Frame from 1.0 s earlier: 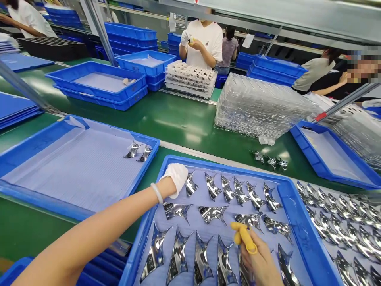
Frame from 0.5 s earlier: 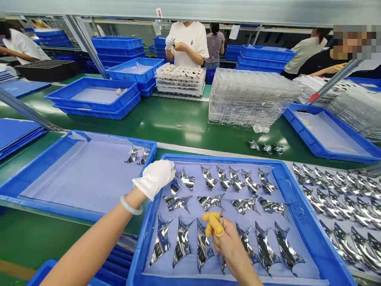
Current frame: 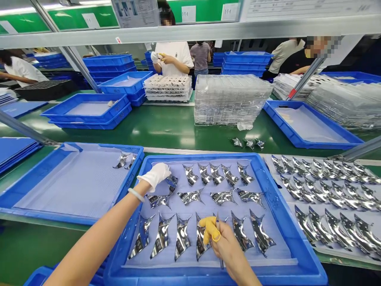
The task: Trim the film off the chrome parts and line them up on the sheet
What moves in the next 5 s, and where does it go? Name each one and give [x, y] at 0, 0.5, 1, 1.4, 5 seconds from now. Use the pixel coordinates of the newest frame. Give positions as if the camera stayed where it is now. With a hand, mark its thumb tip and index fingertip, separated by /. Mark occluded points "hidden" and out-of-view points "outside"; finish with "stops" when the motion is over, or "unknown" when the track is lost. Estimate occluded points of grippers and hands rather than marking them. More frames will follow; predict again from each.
curved chrome part: [171, 183] [182, 195] [189, 218] [186, 216] hidden
curved chrome part: [176, 176] [176, 176] [176, 176] [176, 176] [200, 228]
thin blue-tipped trimming knife: [220, 242] [219, 233] [214, 222] [207, 246] [240, 238]
left hand: [178, 171]/[177, 166] [180, 176]/[182, 178] [178, 205]/[176, 185] [173, 206]/[176, 194] [213, 206]/[211, 200]
right hand: [203, 221]/[202, 230] [205, 209]/[201, 218] [191, 216]/[200, 231] [203, 233]/[191, 244] [229, 229]/[225, 243]

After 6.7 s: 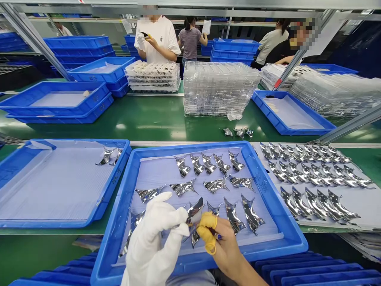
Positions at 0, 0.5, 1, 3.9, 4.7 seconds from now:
curved chrome part: [194, 213] [192, 213] [192, 219] [190, 222] [156, 181]
thin blue-tipped trimming knife: [214, 234] [214, 233] [223, 246] [221, 233] [212, 217]
left hand: [182, 228]/[187, 218] [188, 228]/[189, 221] [176, 215]/[180, 210] [181, 196]/[180, 194] [154, 162]/[153, 167]
right hand: [199, 225]/[202, 242] [197, 224]/[198, 239] [201, 233]/[201, 249] [197, 228]/[205, 237] [198, 211]/[193, 215]

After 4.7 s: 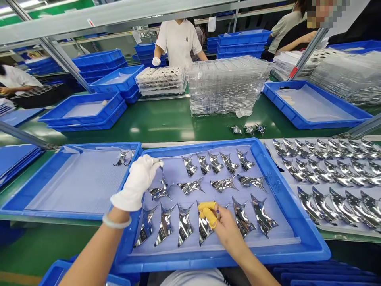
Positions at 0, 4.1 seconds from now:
curved chrome part: [163, 180] [158, 170]
left hand: [161, 162]/[161, 166] [209, 158]/[205, 155]

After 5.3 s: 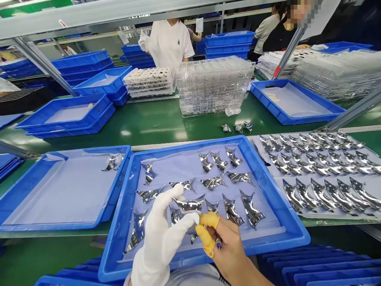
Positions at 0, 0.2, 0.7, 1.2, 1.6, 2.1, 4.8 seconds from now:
curved chrome part: [190, 204] [188, 215] [188, 217] [179, 216] [182, 216] [185, 229] [189, 230]
thin blue-tipped trimming knife: [217, 241] [210, 250] [212, 241] [214, 250] [210, 256] [221, 235] [222, 228]
left hand: [187, 211]/[175, 189] [174, 208]/[175, 196] [175, 228]/[179, 215] [166, 209]/[171, 200] [174, 214]/[172, 202] [175, 201]/[173, 197] [186, 191]/[185, 192]
right hand: [199, 223]/[195, 234] [202, 230]/[191, 228] [203, 223]/[192, 229] [199, 229]/[192, 237] [205, 232]/[193, 231] [194, 231]/[199, 242] [190, 229]/[202, 233]

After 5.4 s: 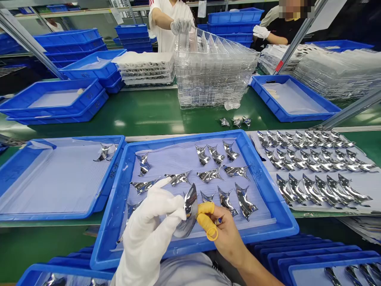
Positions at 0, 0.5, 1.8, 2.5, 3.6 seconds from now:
curved chrome part: [188, 208] [187, 215] [153, 165] [155, 161] [155, 161]
curved chrome part: [179, 178] [179, 178] [179, 178] [181, 179] [182, 205]
thin blue-tipped trimming knife: [218, 221] [220, 219] [218, 203] [220, 202] [205, 248]
left hand: [176, 212]/[178, 209] [177, 182]/[175, 183] [160, 153]/[155, 150] [194, 168]/[187, 176] [163, 199]/[170, 187]
right hand: [195, 212]/[198, 226] [191, 215]/[198, 223] [208, 189]/[201, 202] [209, 192]/[202, 195] [203, 227]/[182, 221]

